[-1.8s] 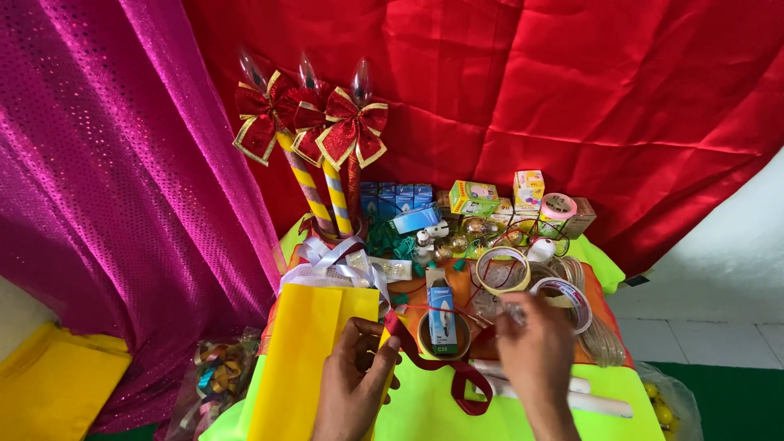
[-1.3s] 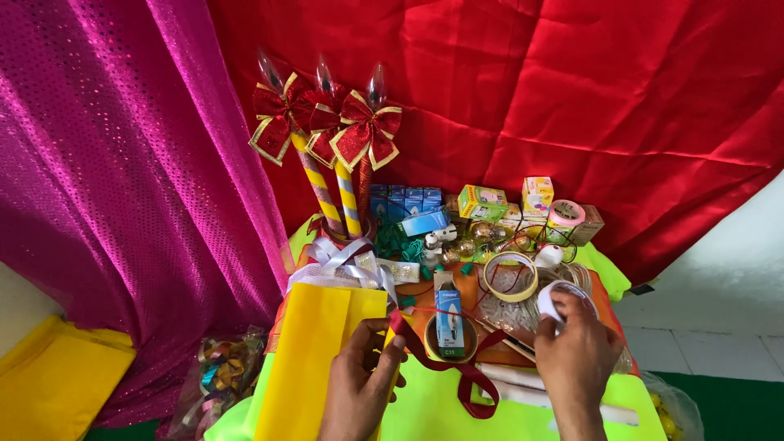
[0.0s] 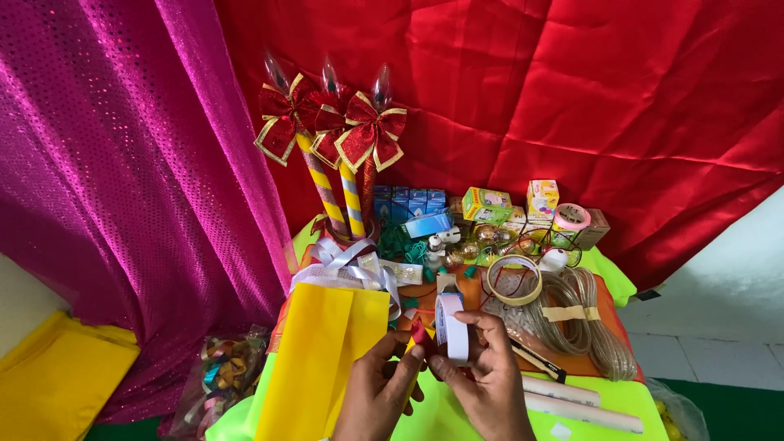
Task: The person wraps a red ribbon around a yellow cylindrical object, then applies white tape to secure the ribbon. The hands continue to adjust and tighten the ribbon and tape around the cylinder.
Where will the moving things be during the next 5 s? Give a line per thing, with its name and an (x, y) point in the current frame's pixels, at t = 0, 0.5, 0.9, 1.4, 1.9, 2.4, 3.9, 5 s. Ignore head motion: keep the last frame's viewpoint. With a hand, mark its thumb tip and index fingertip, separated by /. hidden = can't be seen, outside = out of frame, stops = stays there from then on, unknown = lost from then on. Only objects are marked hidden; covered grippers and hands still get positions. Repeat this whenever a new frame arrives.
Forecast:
yellow cylindrical tube: (410, 353) (397, 343) (407, 326) (393, 407) stops
dark red ribbon: (426, 343) (440, 346) (440, 346) (415, 351) (417, 353) (406, 328) (459, 376) (459, 376)
white double-sided tape roll: (453, 327) (469, 326) (466, 327) (440, 339) (433, 337) (434, 336) (425, 340) (427, 335)
left hand: (422, 348)/(421, 349) (399, 366)/(398, 308) (424, 360)/(426, 337) (417, 349)/(415, 343) (412, 345)/(419, 325) (424, 356)/(427, 351) (417, 347)/(418, 360) (430, 358)/(420, 357)
right hand: (434, 360)/(457, 320) (444, 350)/(471, 316) (443, 352)/(466, 318) (421, 371)/(440, 330) (426, 366)/(426, 335) (428, 363)/(432, 330) (444, 352)/(431, 348) (442, 354)/(436, 337)

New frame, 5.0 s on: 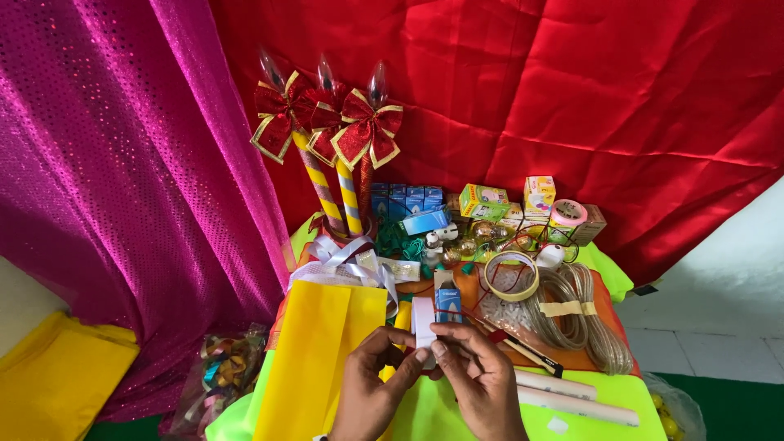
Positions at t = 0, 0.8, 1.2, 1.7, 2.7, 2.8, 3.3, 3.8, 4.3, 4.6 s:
white double-sided tape roll: (424, 330) (403, 332) (402, 330) (397, 333) (397, 330) stops
cream utility knife: (522, 349) (522, 349) (501, 332) (500, 335) (468, 347) (468, 351) (460, 355) (458, 353) (447, 346) (443, 346)
left hand: (427, 352)/(417, 352) (400, 337)/(397, 341) (397, 335)/(397, 339) (392, 330)/(391, 337) (393, 326)/(392, 332) (391, 326)/(390, 332) (405, 334)/(401, 337) (411, 336)/(405, 341) (406, 333)/(399, 336) (403, 330)/(399, 334)
right hand: (439, 348)/(433, 332) (501, 326)/(500, 309) (521, 351)/(509, 337) (510, 355)/(507, 333) (453, 351)/(449, 330) (452, 358)/(449, 339) (448, 361)/(445, 343) (445, 359)/(442, 339) (437, 356)/(436, 331) (434, 355)/(432, 332)

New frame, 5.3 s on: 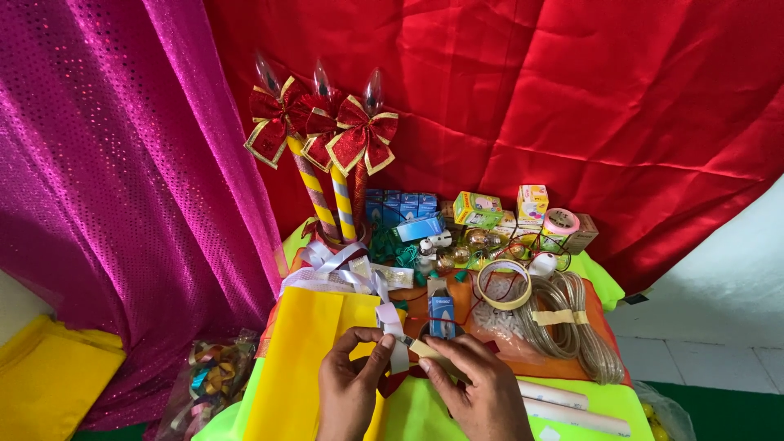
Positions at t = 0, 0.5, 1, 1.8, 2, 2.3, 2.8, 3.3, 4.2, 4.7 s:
white double-sided tape roll: (392, 336) (392, 336) (389, 337) (388, 339) (389, 338) (389, 338) (400, 341) (477, 312) (547, 339) (547, 339)
cream utility knife: (434, 355) (435, 358) (434, 356) (510, 326) (525, 312) (546, 305) (530, 331) stops
small piece of white tape: hidden hidden hidden hidden hidden hidden hidden (411, 346) (419, 353) (431, 359)
left hand: (392, 338)/(389, 340) (392, 338)/(388, 342) (389, 337)/(385, 341) (382, 334)/(380, 337) (383, 332)/(382, 337) (383, 334)/(381, 337) (406, 350)/(399, 349) (410, 354)/(411, 344) (417, 361)/(413, 343) (432, 370)/(420, 343)
right hand: (424, 363)/(423, 340) (423, 366)/(422, 340) (428, 365)/(425, 339) (509, 344)/(514, 314) (523, 327)/(530, 316) (538, 319)/(549, 314) (434, 365)/(436, 341) (474, 343)/(486, 315) (434, 369)/(423, 344) (438, 362)/(433, 349)

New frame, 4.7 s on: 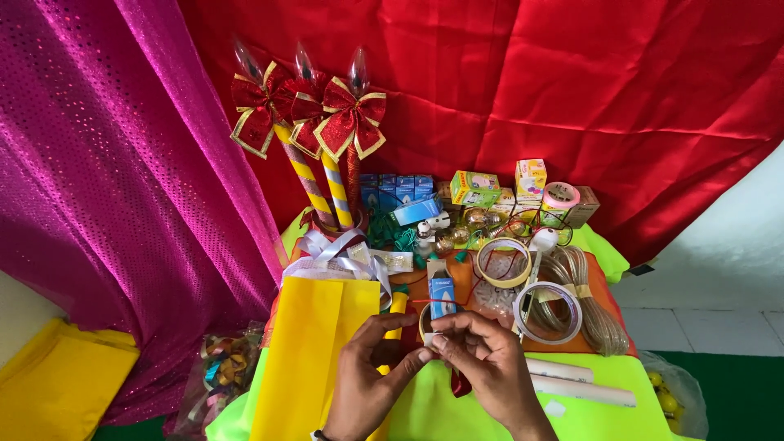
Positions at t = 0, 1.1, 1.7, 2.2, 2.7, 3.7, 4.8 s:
dark red ribbon: (457, 381) (434, 352) (444, 365) (444, 366) (443, 365) (446, 376) (447, 384)
left hand: (431, 350)/(419, 324) (425, 351)/(421, 342) (432, 361)/(417, 346) (428, 355)/(413, 347) (429, 357)/(415, 346) (428, 359)/(421, 349) (420, 349)/(415, 339)
right hand: (438, 341)/(432, 329) (437, 345)/(439, 328) (434, 347)/(435, 332) (433, 352)/(434, 335) (433, 352)/(434, 335) (431, 359)/(432, 337) (425, 345)/(421, 350)

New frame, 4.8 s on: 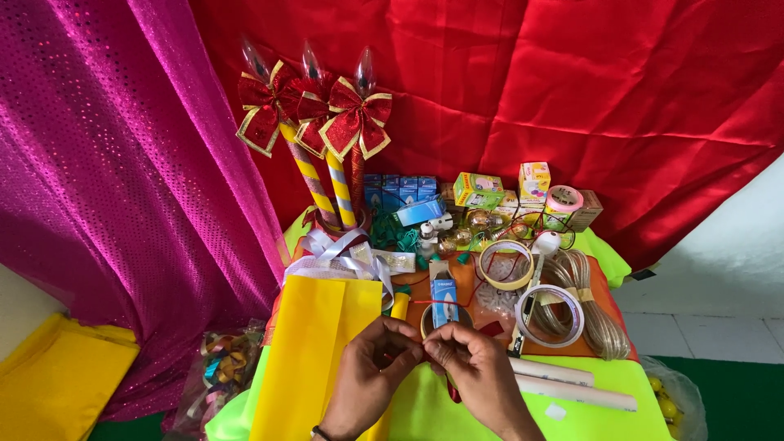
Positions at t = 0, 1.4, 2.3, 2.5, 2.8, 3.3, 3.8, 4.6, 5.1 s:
dark red ribbon: (450, 385) (440, 367) (422, 364) (421, 369) (418, 378) (420, 366) stops
left hand: (422, 349)/(417, 339) (426, 346)/(426, 345) (420, 342)/(421, 342) (423, 345)/(428, 342) (425, 350)/(424, 354) (414, 338)/(412, 342) (415, 339)/(414, 347) stops
right hand: (427, 345)/(423, 351) (437, 333)/(432, 331) (429, 347)/(438, 330) (427, 350)/(438, 340) (419, 361)/(425, 346) (426, 348)/(427, 351) (427, 348)/(425, 356) (422, 358)/(431, 368) (427, 350)/(434, 360)

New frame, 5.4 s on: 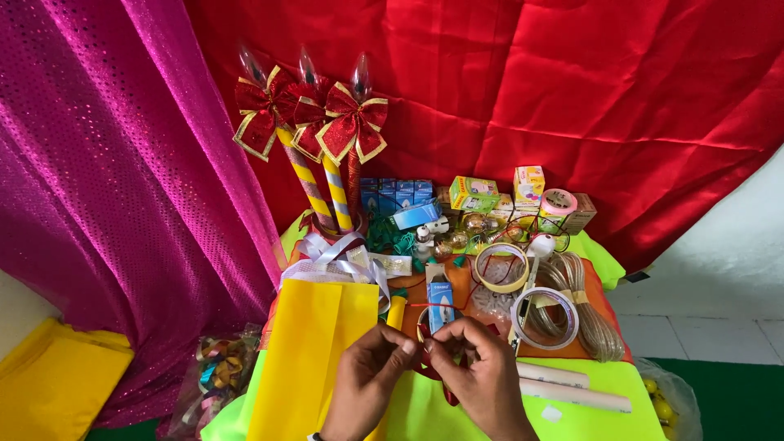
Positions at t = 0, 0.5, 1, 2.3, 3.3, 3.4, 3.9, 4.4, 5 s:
dark red ribbon: (425, 366) (417, 370) (434, 372) (423, 362) (423, 360) (423, 359) (439, 376) stops
left hand: (414, 346)/(413, 354) (412, 346)/(407, 339) (418, 348)/(417, 353) (412, 348)/(418, 348) (410, 354)/(417, 351) (410, 354)/(417, 353) (413, 354)/(418, 356) (412, 355)/(417, 354) (402, 343)/(403, 352)
right hand: (429, 349)/(437, 349) (421, 353)/(410, 335) (428, 347)/(437, 336) (422, 345)/(417, 334) (423, 348)/(419, 348) (425, 348)/(419, 348) (427, 347)/(420, 352) (425, 349)/(421, 353) (416, 355)/(422, 364)

